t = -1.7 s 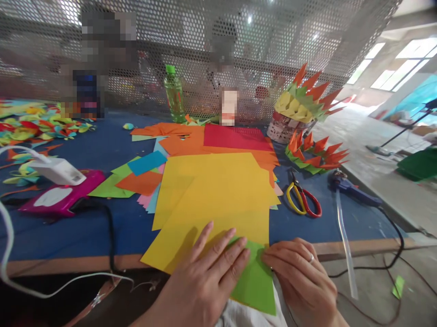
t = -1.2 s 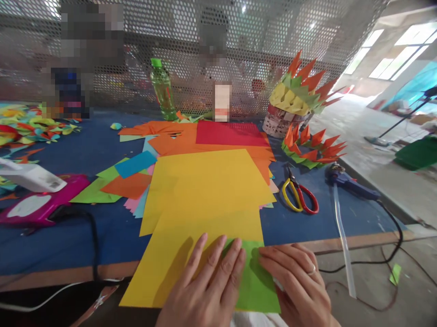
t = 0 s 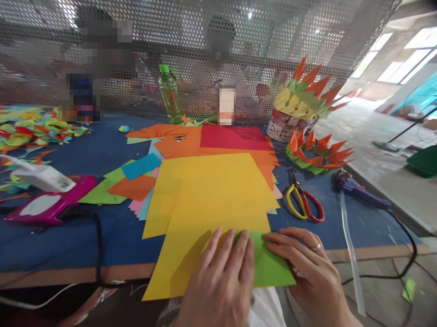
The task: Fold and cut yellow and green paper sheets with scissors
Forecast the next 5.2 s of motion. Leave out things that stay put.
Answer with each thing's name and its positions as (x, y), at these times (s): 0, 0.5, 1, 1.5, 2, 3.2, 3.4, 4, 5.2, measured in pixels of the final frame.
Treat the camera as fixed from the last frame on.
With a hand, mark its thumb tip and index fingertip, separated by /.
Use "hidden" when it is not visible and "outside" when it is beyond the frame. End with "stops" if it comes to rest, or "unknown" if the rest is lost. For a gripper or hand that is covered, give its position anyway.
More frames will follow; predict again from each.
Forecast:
large yellow paper sheet: (216, 218) (216, 217) (216, 218) (212, 216) (209, 206) (217, 202) stops
small green paper square: (264, 259) (263, 252) (263, 253) (261, 250) (258, 237) hidden hidden hidden hidden
left hand: (247, 274)/(254, 243) (231, 267)/(241, 244) (225, 269)/(240, 243) (156, 256)/(189, 244) (173, 241)/(175, 239) (180, 218)/(176, 221) (181, 218)/(177, 213) (223, 249)/(243, 222) (249, 265)/(250, 224)
right hand: (286, 251)/(270, 250) (287, 252)/(270, 250) (289, 255)/(270, 249) (283, 250)/(269, 240) (278, 240)/(276, 237) (263, 212)/(268, 219) (262, 213)/(267, 219) (262, 213)/(267, 221) (267, 215)/(266, 205)

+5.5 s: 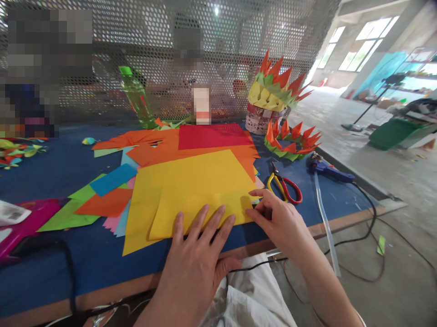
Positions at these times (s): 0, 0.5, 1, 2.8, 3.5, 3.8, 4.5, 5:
left hand: (238, 257)/(235, 218) (239, 261)/(235, 218) (240, 267)/(235, 218) (184, 284)/(169, 233) (191, 288)/(177, 238) (198, 276)/(174, 233) (230, 271)/(218, 227) (228, 276)/(217, 227)
right hand: (251, 210)/(249, 197) (251, 211)/(250, 199) (253, 210)/(254, 199) (248, 247)/(233, 225) (246, 244)/(233, 229) (246, 246)/(234, 228) (240, 245)/(227, 228) (265, 246)/(245, 229)

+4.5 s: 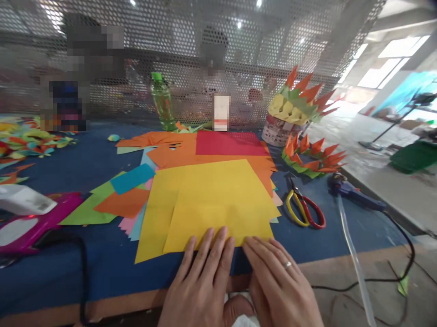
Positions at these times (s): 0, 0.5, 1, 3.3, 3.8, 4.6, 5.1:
large yellow paper sheet: (217, 209) (216, 208) (217, 208) (224, 228) (225, 229) stops
small green paper square: hidden hidden hidden (263, 266) (258, 267) (263, 270) (259, 220)
right hand: (259, 270)/(244, 247) (285, 274)/(263, 250) (272, 219)/(264, 201) (272, 286)/(270, 281) (265, 293)/(262, 277) (293, 288)/(275, 278) (283, 247)/(266, 230)

